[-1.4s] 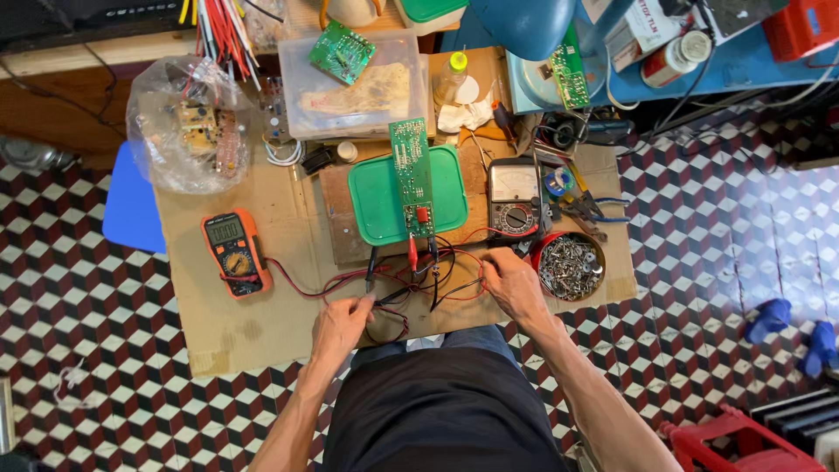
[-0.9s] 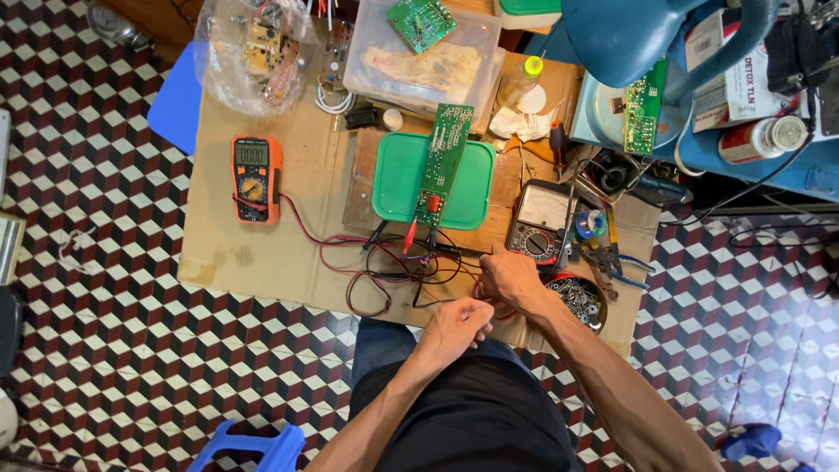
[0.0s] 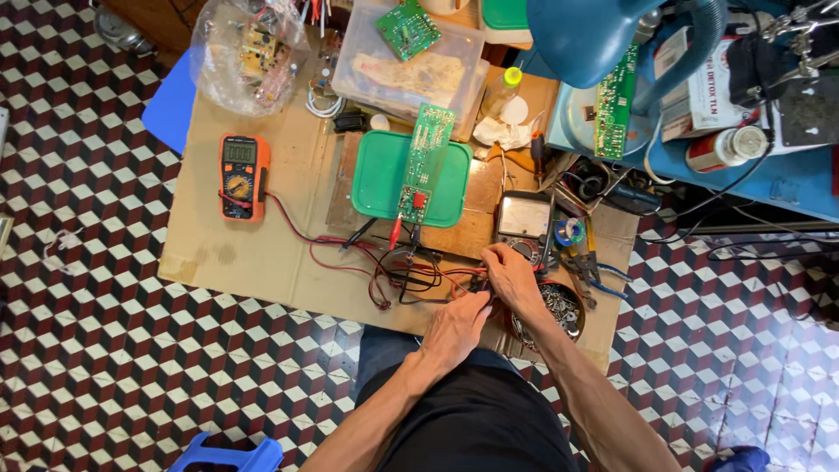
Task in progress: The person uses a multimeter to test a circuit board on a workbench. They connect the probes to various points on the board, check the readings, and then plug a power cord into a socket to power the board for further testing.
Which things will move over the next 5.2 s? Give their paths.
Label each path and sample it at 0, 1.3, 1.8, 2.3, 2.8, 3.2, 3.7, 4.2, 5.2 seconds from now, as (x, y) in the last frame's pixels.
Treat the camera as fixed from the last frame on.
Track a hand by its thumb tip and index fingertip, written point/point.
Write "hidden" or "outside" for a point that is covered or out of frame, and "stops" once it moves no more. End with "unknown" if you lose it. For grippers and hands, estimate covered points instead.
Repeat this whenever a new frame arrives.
black analog multimeter: (523, 231) (619, 229) (588, 88) outside (270, 27) (527, 119) outside outside (301, 173)
red test probe: hidden hidden hidden hidden hidden hidden hidden (544, 203) (350, 417)
tangle of red and black wires: (439, 278) (455, 272) stops
left hand: (489, 309)/(486, 303) (563, 321)/(555, 251) (620, 184)/(629, 195) unknown
right hand: (488, 250)/(491, 256) (559, 294)/(719, 228) (781, 280)/(827, 164) (503, 243)/(500, 245) (653, 214)/(610, 220) (542, 258)/(553, 254) (564, 264)/(575, 187) (541, 233)/(536, 236) (376, 400)/(367, 384)

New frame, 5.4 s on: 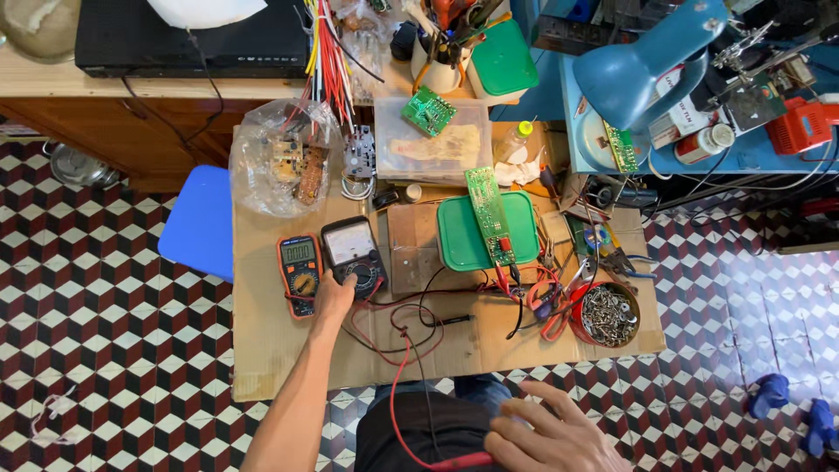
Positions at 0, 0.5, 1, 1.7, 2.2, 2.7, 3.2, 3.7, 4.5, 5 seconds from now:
red test probe: (464, 462) (468, 468) (671, 317) (549, 231) (522, 221) (517, 232) (514, 231) (515, 231) (511, 232) (507, 228)
black test probe: hidden (485, 368) (258, 336) (415, 261) (417, 248) stops
left hand: (357, 272)/(332, 262) (486, 365)/(506, 324) (307, 287)/(283, 275) (440, 249)/(441, 244) (444, 236)/(441, 233) (451, 237)/(445, 234) stops
right hand: (505, 455)/(496, 437) (532, 454)/(491, 417) (636, 304)/(659, 274) (535, 230)/(533, 224) (506, 219)/(504, 216) (499, 231)/(499, 227) (496, 232)/(496, 228) stops

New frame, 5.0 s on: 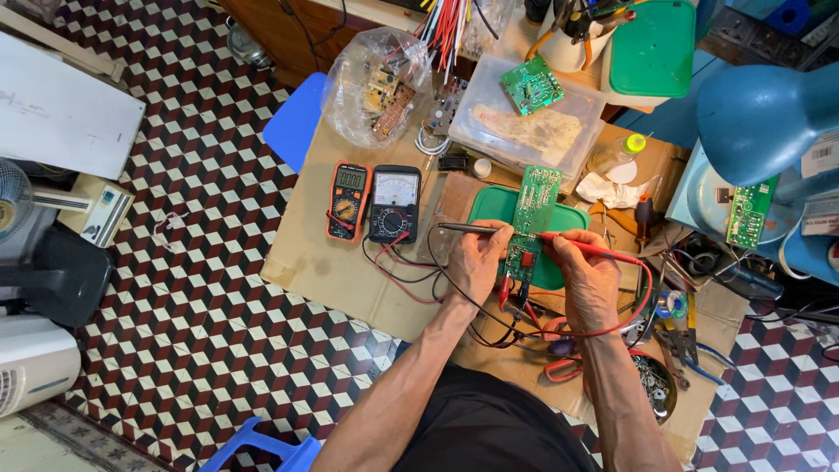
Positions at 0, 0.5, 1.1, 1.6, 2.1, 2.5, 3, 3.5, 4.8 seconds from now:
red test probe: (577, 245) (577, 249) (574, 258) (572, 254) (571, 259) stops
left hand: (508, 229)/(506, 231) (507, 230)/(505, 231) (503, 236)/(502, 236) (503, 239)/(498, 237) stops
right hand: (560, 239)/(565, 233) (560, 245)/(564, 237) (558, 255)/(559, 248) (556, 250)/(561, 242) (555, 254)/(559, 248) stops

